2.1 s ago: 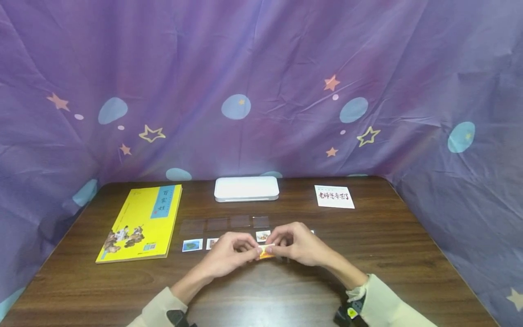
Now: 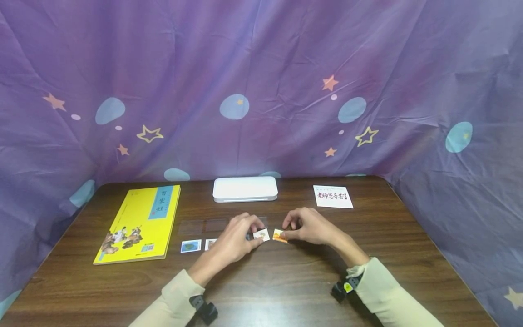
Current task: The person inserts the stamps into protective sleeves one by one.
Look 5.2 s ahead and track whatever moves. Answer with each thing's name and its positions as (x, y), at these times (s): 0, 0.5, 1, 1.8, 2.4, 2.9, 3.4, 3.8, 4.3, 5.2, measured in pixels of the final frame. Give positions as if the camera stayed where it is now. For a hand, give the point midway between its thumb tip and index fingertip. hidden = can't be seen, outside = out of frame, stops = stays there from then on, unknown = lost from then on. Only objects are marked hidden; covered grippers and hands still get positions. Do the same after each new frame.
white stamp with an orange-brown figure: (261, 235) (264, 235) (255, 239) (248, 245) (248, 245) (249, 245) (249, 246) (249, 247) stops
clear plastic stamp sleeve: (261, 221) (261, 221) (259, 222) (259, 220) (264, 230) (268, 249) stops
left hand: (271, 233) (273, 233) (262, 237) (255, 245) (255, 245) (256, 246) (256, 246) (257, 247) stops
right hand: (290, 231) (290, 232) (274, 219) (263, 219) (268, 227) (273, 246) stops

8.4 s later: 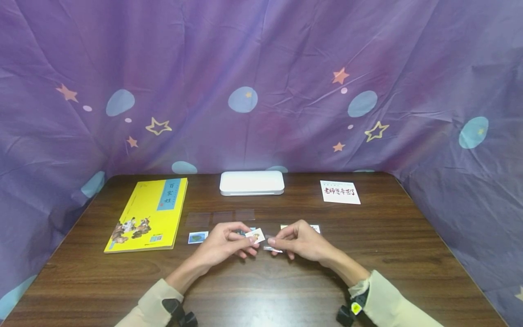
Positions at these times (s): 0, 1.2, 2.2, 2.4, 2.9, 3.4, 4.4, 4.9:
left hand: (263, 236) (263, 240) (264, 243) (264, 243) (264, 243) (265, 244) (266, 246) (268, 247)

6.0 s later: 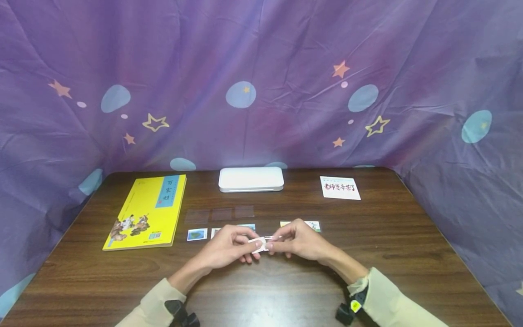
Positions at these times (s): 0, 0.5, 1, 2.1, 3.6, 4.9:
right hand: (275, 246) (274, 246) (274, 245) (276, 237) (277, 231) (269, 237)

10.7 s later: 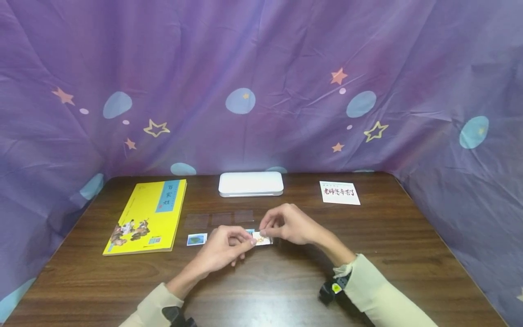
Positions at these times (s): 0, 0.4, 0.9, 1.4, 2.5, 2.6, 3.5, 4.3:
blue-green landscape stamp: (249, 232) (249, 232) (249, 232) (246, 235) (243, 233) (243, 233) (235, 231) (235, 236)
clear plastic stamp sleeve: (244, 216) (244, 216) (244, 216) (244, 216) (244, 217) (244, 217) (255, 218) (258, 241)
left hand: (263, 240) (250, 231) (250, 232) (250, 234) (249, 228) (249, 228) (243, 226) (243, 232)
right hand: (268, 230) (271, 221) (276, 226) (276, 226) (252, 215) (252, 215) (265, 219) (270, 239)

